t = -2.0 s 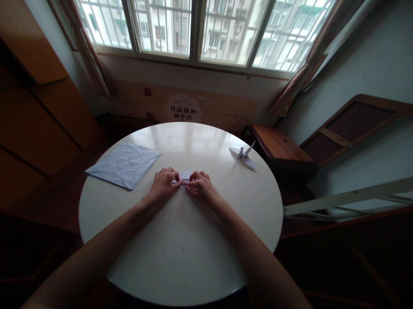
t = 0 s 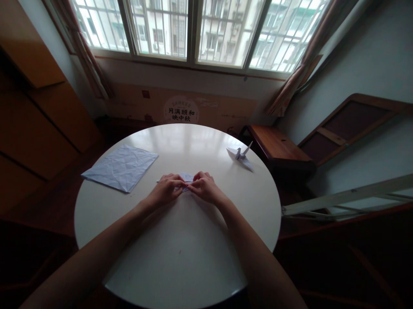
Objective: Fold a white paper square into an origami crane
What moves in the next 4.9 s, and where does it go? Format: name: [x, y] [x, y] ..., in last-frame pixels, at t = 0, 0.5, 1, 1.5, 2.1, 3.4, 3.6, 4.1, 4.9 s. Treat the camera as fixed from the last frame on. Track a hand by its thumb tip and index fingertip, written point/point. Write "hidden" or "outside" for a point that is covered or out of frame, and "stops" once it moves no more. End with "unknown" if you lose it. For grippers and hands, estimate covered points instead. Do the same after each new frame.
left hand: [184, 189]/[188, 188] [182, 185]/[184, 186] [179, 181]/[179, 182] [184, 187]/[186, 188] [179, 182]/[181, 183] [183, 185]/[184, 188] [182, 183]/[183, 186] [182, 183]/[183, 185] [184, 187]/[188, 186]

